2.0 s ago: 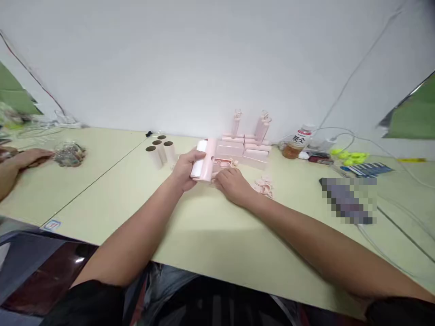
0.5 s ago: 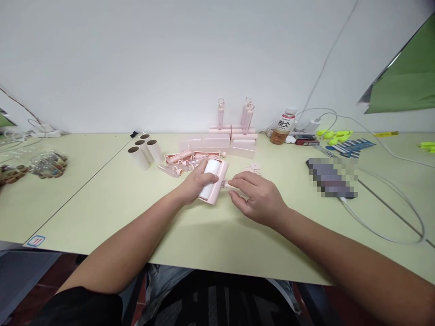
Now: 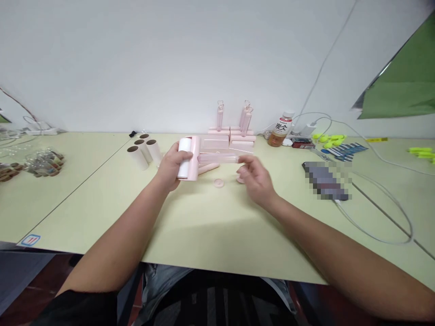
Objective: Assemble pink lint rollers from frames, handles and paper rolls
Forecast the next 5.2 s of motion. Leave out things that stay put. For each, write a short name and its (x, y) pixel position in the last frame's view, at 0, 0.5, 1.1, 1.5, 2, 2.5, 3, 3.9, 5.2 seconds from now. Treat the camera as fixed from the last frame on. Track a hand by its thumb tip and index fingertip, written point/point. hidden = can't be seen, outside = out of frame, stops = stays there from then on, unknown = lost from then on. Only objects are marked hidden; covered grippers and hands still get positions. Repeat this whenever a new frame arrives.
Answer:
pink roller head with white roll: (189, 158) (191, 161) (193, 164) (194, 166) (194, 166) (194, 166) (201, 170) (205, 173) (224, 186)
clear pink roller handle: (217, 158) (218, 164) (220, 168) (221, 171) (221, 171) (224, 170) (228, 174) (228, 178) (242, 187)
pink hanging loop cap: hidden hidden (240, 174) (244, 178) (245, 176) (253, 173) (252, 176) (249, 183) hidden
left hand: (194, 154)/(192, 140) (195, 158)/(195, 146) (198, 161)/(197, 149) (199, 163)/(198, 150) (200, 162)/(197, 153) (200, 162)/(198, 152) (207, 166)/(205, 156) (212, 168)/(208, 158) (229, 187)/(231, 172)
right hand: (240, 169)/(235, 159) (223, 191)/(220, 195) (244, 177)/(239, 173) (248, 182)/(249, 184) (241, 181)/(244, 178) (253, 178)/(257, 174) (245, 176)/(251, 173) (249, 183)/(249, 180) (249, 198)/(252, 198)

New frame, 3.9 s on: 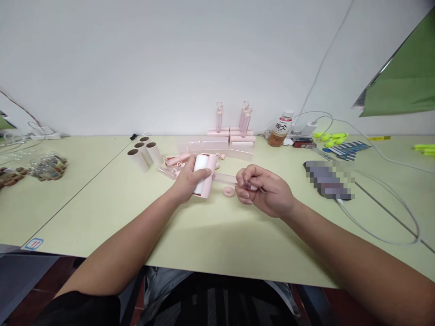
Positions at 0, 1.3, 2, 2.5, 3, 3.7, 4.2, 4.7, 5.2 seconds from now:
pink roller head with white roll: (205, 175) (224, 188) (220, 193) (225, 201) (232, 161) (226, 162) (229, 110) (217, 133) (218, 138)
clear pink roller handle: (228, 180) (242, 189) (241, 194) (250, 199) (252, 171) (248, 172) (248, 92) (217, 121) (218, 123)
pink hanging loop cap: (249, 185) hidden hidden hidden hidden (264, 176) (273, 66) (218, 107) (219, 109)
translucent pink roller cover: (241, 154) (241, 154) (241, 154) (245, 156) (223, 126) (226, 155) (227, 109) hidden hidden
left hand: (211, 170)/(208, 160) (229, 189)/(231, 174) (221, 145)/(225, 137) (240, 167)/(241, 155) (219, 133)/(216, 136) (229, 153)/(226, 164) (216, 156)/(218, 137) (214, 161)/(219, 146) (213, 146)/(217, 129)
right hand: (249, 185)/(248, 181) (250, 200)/(253, 199) (249, 204)/(252, 203) (261, 209)/(265, 207) (255, 178)/(260, 182) (255, 175)/(252, 170) (254, 78)/(261, 75) (219, 115)/(214, 111) (227, 121)/(225, 105)

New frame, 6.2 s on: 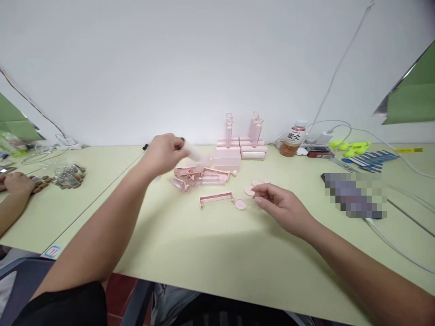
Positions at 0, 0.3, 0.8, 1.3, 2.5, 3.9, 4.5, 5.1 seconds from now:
white paper roll: (190, 151) (286, 179) (287, 185) (255, 224) (231, 183) (238, 189) (258, 192) (259, 198)
pink round end disc: (240, 205) (240, 202) (240, 196) (239, 189) hidden hidden hidden hidden
pink round end disc: (249, 191) (249, 191) (249, 191) (249, 191) (250, 192) (257, 189) (271, 177) hidden
left hand: (188, 154)/(181, 158) (264, 204)/(257, 192) (249, 194)/(252, 186) (244, 187)/(245, 187) (218, 169)/(217, 164) (224, 182)/(226, 182) (240, 189)/(257, 209) (225, 193)/(222, 184)
right hand: (254, 198)/(251, 194) (288, 181)/(278, 182) (279, 182)/(280, 175) (245, 222)/(244, 215) (251, 203)/(245, 192) (257, 194)/(260, 183) (248, 207)/(273, 164) (261, 213)/(252, 179)

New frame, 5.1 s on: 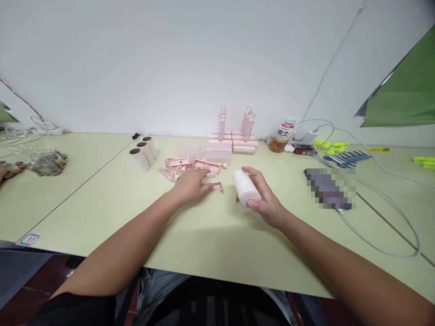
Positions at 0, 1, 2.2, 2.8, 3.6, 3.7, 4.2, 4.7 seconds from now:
white paper roll: (246, 187) (233, 194) (238, 207) (239, 208) (239, 219) (239, 219) (234, 222) (229, 210)
pink roller frame: (213, 187) (226, 177) (236, 191) (234, 194) (230, 209) (229, 209) (225, 219) (223, 215)
left hand: (215, 184)/(212, 175) (228, 177)/(226, 177) (241, 192)/(241, 189) (239, 196)/(244, 192) (243, 209)/(245, 202) (243, 208)/(245, 201) (243, 202)/(240, 201) (245, 208)/(234, 192)
right hand: (247, 202)/(241, 171) (244, 178)/(220, 188) (247, 178)/(224, 196) (251, 179)/(222, 199) (236, 194)/(227, 209) (235, 194)/(227, 208) (234, 193)/(222, 208) (236, 191)/(226, 208)

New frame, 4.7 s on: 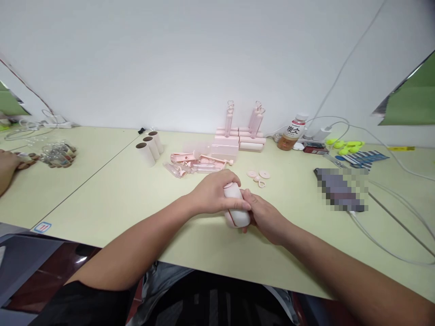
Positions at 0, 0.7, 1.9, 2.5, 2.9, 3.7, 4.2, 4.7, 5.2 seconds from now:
white paper roll: (237, 206) (236, 192) (229, 189) (229, 189) (229, 189) (229, 189) (229, 187) (229, 186) (220, 167)
pink roller frame: (229, 212) (244, 193) (226, 198) (226, 198) (226, 198) (226, 198) (230, 195) (233, 192) (223, 174)
clear pink roller handle: (207, 168) (207, 168) (234, 175) (211, 167) (229, 177) (232, 190) (239, 194) (247, 182) (244, 183)
pink hanging loop cap: (260, 182) (260, 182) (260, 182) (256, 182) (252, 188) (255, 194) (263, 194) (272, 194) (269, 195)
left hand: (251, 206)/(239, 190) (244, 209)/(236, 193) (227, 169)/(225, 169) (202, 144)/(204, 153) (219, 156)/(215, 162) (231, 195)/(231, 188) (243, 203)/(243, 190) (234, 198)/(227, 186) (224, 166)/(222, 171)
right hand: (242, 188)/(231, 205) (237, 198)/(236, 185) (264, 175)/(260, 173) (253, 184)/(258, 188) (247, 190)/(247, 197) (250, 195)/(254, 203) (245, 202)/(244, 202) (253, 194)/(250, 187) (253, 192)/(247, 184)

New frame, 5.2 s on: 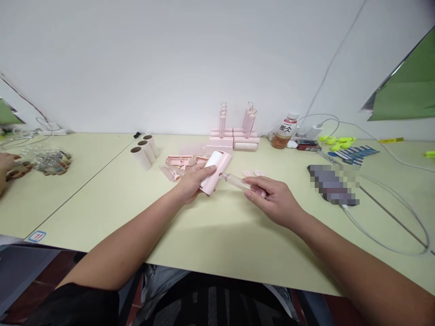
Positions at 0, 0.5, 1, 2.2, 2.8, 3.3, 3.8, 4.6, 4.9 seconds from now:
white paper roll: (212, 168) (213, 168) (214, 169) (221, 167) (223, 164) (223, 160) (226, 156) (225, 159) (223, 160)
pink roller frame: (217, 175) (219, 175) (220, 175) (227, 173) (228, 171) (228, 168) (232, 164) (230, 166) (229, 167)
clear pink roller handle: (239, 183) (238, 183) (239, 185) (242, 181) (242, 181) (242, 178) stops
translucent pink roller cover: (220, 149) (220, 149) (220, 149) (220, 149) (220, 128) (221, 144) (223, 149) (220, 152) (219, 155)
left hand: (218, 166)/(217, 172) (221, 169)/(217, 169) (224, 174)/(221, 166) (198, 150)/(199, 146) (220, 132)/(216, 131) (215, 146)/(212, 150) (219, 156)/(219, 149) (214, 164)/(214, 148) (214, 162)/(215, 154)
right hand: (247, 191)/(242, 184) (245, 193)/(241, 184) (245, 194)/(241, 183) (249, 187)/(243, 182) (247, 187)/(243, 181) (248, 185)/(244, 179) stops

